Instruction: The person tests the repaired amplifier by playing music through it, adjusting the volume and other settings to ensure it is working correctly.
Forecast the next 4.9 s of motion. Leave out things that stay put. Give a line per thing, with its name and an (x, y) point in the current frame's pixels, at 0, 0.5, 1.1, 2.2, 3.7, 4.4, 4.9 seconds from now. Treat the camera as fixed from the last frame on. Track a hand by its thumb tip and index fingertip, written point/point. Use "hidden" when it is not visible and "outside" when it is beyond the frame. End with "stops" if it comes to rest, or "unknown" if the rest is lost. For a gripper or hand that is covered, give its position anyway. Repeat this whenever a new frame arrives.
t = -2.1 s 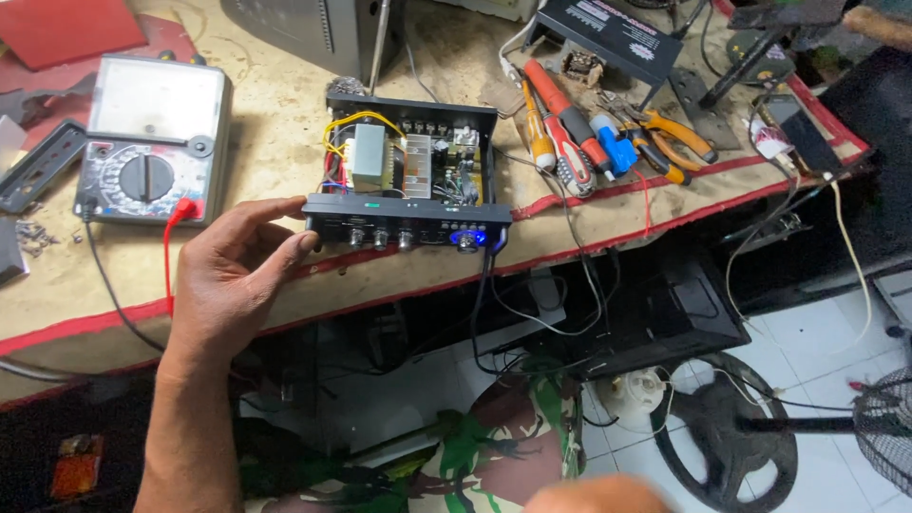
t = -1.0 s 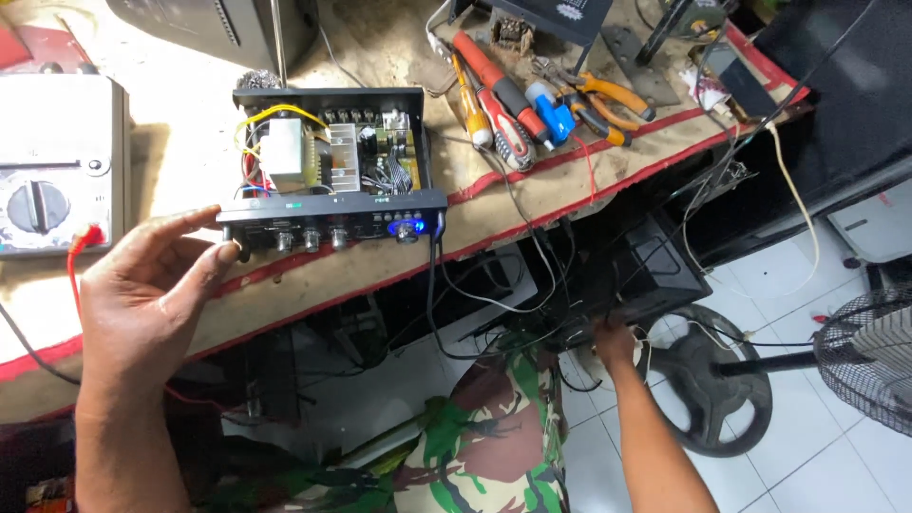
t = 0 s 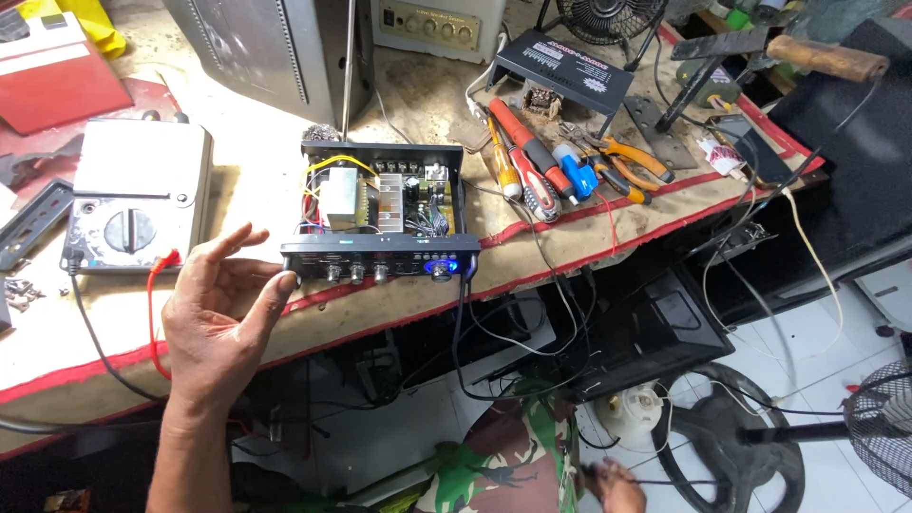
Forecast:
black cable with plug: hidden (626, 338) (660, 323) (642, 322) stops
left hand: (287, 279)/(251, 230) (302, 278)/(285, 241) (296, 279)/(285, 242) (309, 279)/(306, 249) (306, 281)/(296, 248) stops

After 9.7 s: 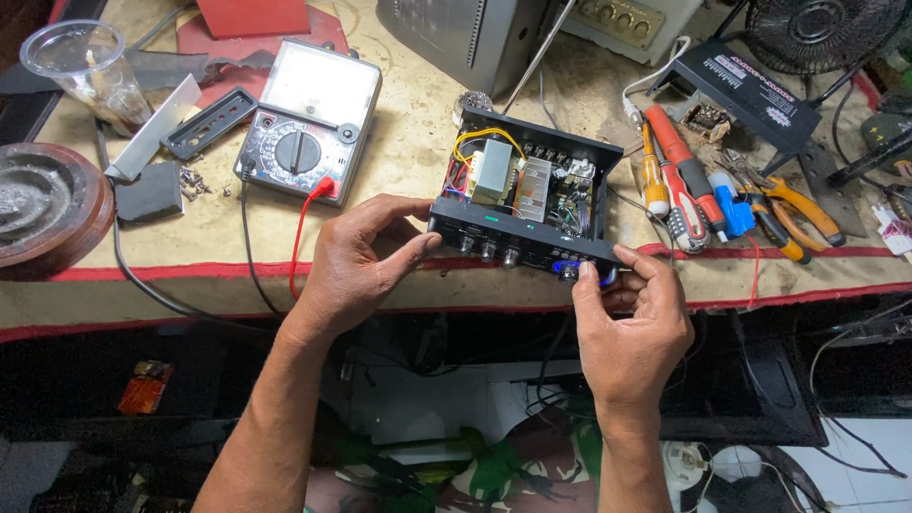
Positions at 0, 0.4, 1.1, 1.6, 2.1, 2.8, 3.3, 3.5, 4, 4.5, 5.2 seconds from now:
right hand: (589, 271)/(620, 252) (589, 270)/(620, 250) (587, 272)/(620, 251) (588, 271)/(621, 249) (588, 272)/(620, 249) (588, 273)/(620, 250) (588, 270)/(621, 249) (588, 272)/(622, 248) (680, 344)/(681, 321) unknown

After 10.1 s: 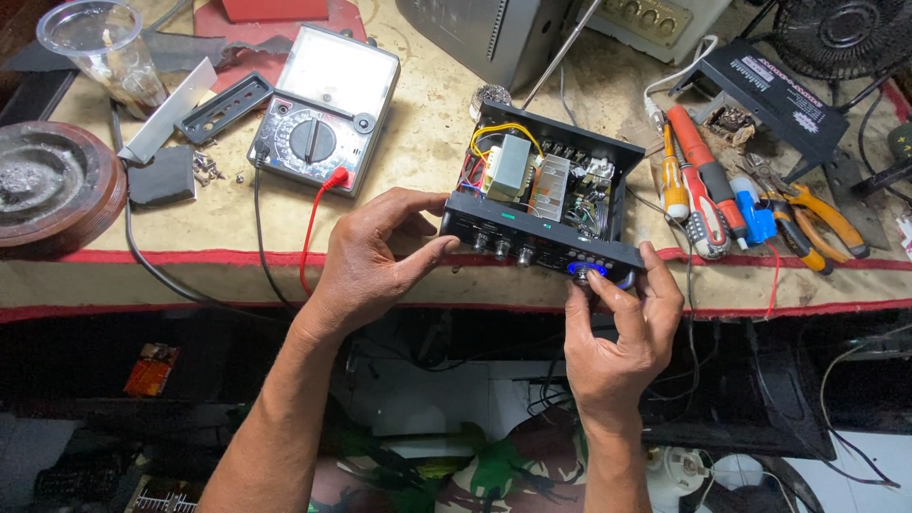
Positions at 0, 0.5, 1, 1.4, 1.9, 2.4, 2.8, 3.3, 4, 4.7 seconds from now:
left hand: (454, 242)/(450, 203) (455, 242)/(431, 203) (487, 264)/(478, 251) (484, 253)/(474, 246) (474, 246)/(477, 243) (471, 246)/(478, 247) (469, 247)/(477, 241) (473, 245)/(479, 247) (477, 248)/(469, 249) (477, 249)/(467, 246)

